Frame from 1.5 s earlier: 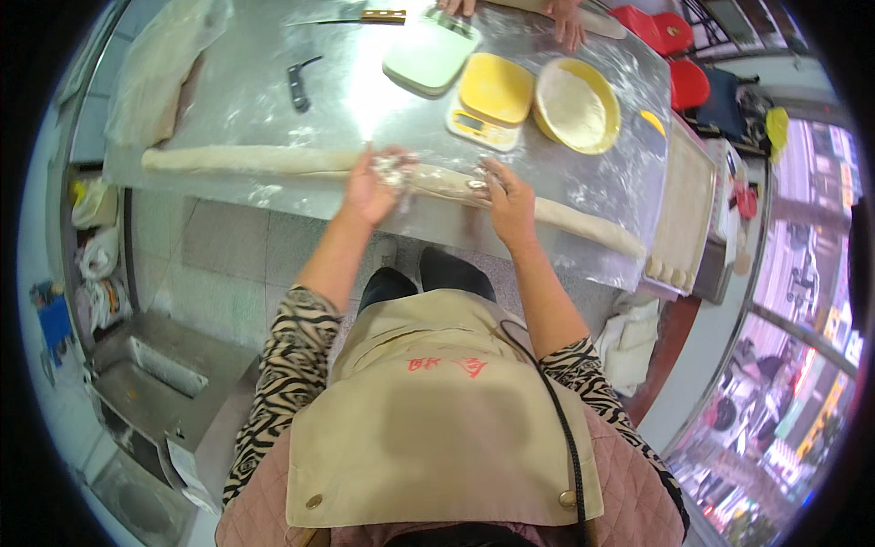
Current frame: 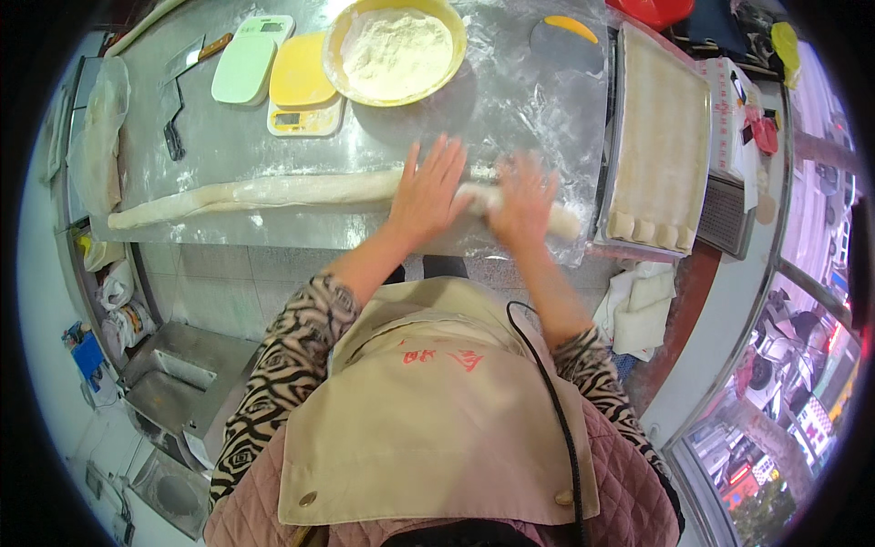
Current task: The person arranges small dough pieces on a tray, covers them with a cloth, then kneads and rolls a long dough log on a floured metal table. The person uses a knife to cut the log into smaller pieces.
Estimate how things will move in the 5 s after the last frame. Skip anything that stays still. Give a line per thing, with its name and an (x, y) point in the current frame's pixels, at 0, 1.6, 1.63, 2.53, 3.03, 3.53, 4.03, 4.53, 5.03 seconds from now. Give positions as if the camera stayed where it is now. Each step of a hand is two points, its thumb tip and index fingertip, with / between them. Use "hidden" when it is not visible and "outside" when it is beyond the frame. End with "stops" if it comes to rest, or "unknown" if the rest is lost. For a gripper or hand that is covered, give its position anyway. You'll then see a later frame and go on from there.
long dough log: (369, 187) (331, 191) (330, 193) (283, 182) (253, 188) (252, 214) (221, 189) (192, 215) (171, 195)
left hand: (465, 196)/(461, 152) (368, 226)/(373, 186) (366, 227)/(371, 186) (298, 199)/(290, 175) (234, 186)/(222, 163) (217, 215)/(214, 194) (204, 222)/(191, 199) (158, 230)/(153, 208) (137, 222)/(130, 207)
right hand: (487, 198)/(503, 160) (530, 217)/(527, 176) (527, 217)/(525, 177) (453, 198)/(442, 159) (308, 218)/(294, 170) (320, 216)/(300, 185) (289, 192)/(277, 150) (202, 230)/(188, 197) (196, 200)/(183, 181)

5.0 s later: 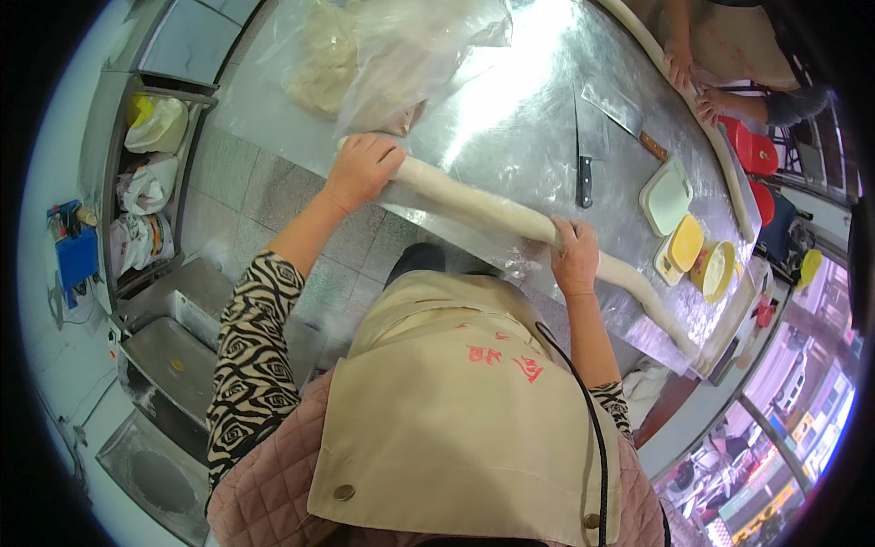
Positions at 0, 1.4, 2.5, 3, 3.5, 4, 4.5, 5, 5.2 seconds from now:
long dough log: (561, 235) (576, 261) (577, 274) (549, 257) (549, 240) (554, 237) (542, 237) (521, 223) (521, 223)
large dough mass in clear plastic: (390, 57) (390, 57) (390, 57) (390, 57) (390, 57) (390, 57) (390, 57) (381, 32) (384, 32)
left hand: (386, 176)/(403, 154) (497, 246)/(524, 227) (611, 304)/(636, 291) (619, 305)/(636, 296) (549, 260)/(572, 239) (360, 169)/(370, 137) (327, 147)/(312, 123) (319, 95)/(337, 108) (316, 92)/(341, 108)
right hand: (551, 245)/(555, 220) (602, 293)/(617, 270) (676, 354)/(684, 338) (685, 354)/(693, 338) (643, 322)/(654, 304) (583, 278)/(584, 262) (568, 213)/(569, 197) (411, 131)/(437, 119) (410, 112)/(426, 125)

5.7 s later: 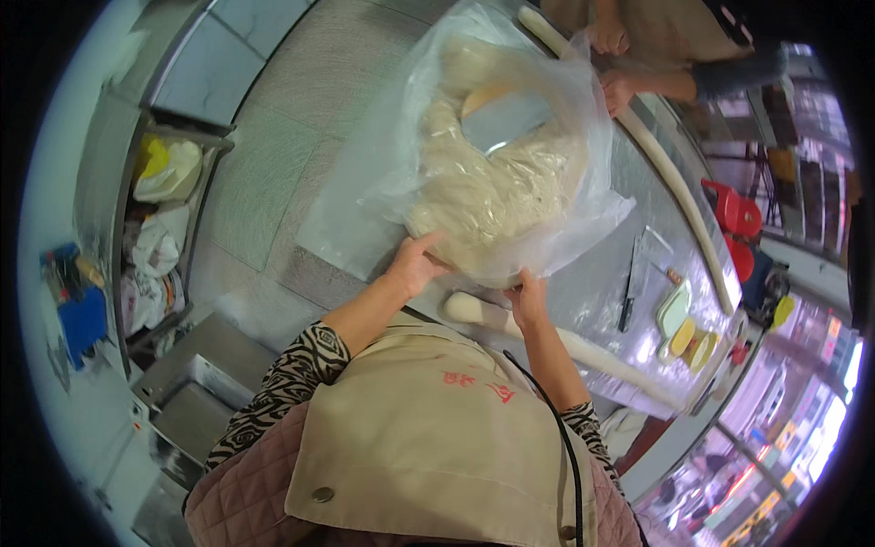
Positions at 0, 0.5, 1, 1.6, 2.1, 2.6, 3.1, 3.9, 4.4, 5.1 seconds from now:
black-handled cleaver: (634, 284) (634, 284) (631, 269) (494, 335) (456, 331) (452, 317) (450, 311) (479, 339) (475, 322) (475, 355)
tiny dough end scrap: hidden hidden hidden hidden hidden hidden (444, 289) (399, 257) (402, 250) (402, 250)
small cut dough piece: hidden hidden hidden hidden hidden hidden hidden hidden (471, 298) (444, 296)
left hand: (439, 227)/(447, 224) (417, 215)/(419, 213) (429, 280)/(425, 262) (436, 287)/(441, 272) (436, 291)/(441, 274) (442, 296)/(451, 281) (440, 295)/(447, 281) (400, 277)/(414, 260) (460, 307)/(482, 281) (444, 301)/(452, 273)
right hand: (515, 265)/(516, 257) (535, 283)/(549, 281) (616, 304)/(637, 287) (484, 374)/(492, 361) (441, 364)/(451, 363) (435, 348)/(445, 351) (432, 342)/(445, 345) (459, 367)/(470, 366) (454, 347)/(464, 349) (455, 380)/(461, 377)

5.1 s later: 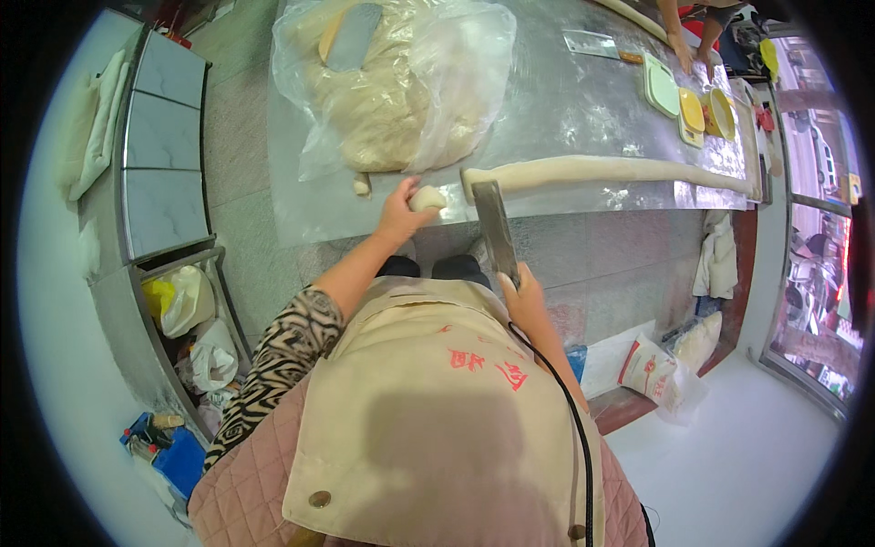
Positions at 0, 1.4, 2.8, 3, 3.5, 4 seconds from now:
black-handled cleaver: (495, 232) (607, 176) (532, 189) (514, 191) (502, 187) (531, 189)
small cut dough piece: (427, 200) (557, 113) (564, 101) stops
left hand: (435, 207)/(427, 182) (562, 132)/(558, 101) (467, 208)/(447, 177) (477, 213)/(457, 178) (476, 206)/(471, 169) (485, 190)/(484, 184)
right hand: (500, 274)/(507, 270) (617, 214)/(619, 206) (552, 229)/(554, 216) (524, 235)/(530, 224) (507, 228)/(519, 225) (530, 234)/(533, 229)

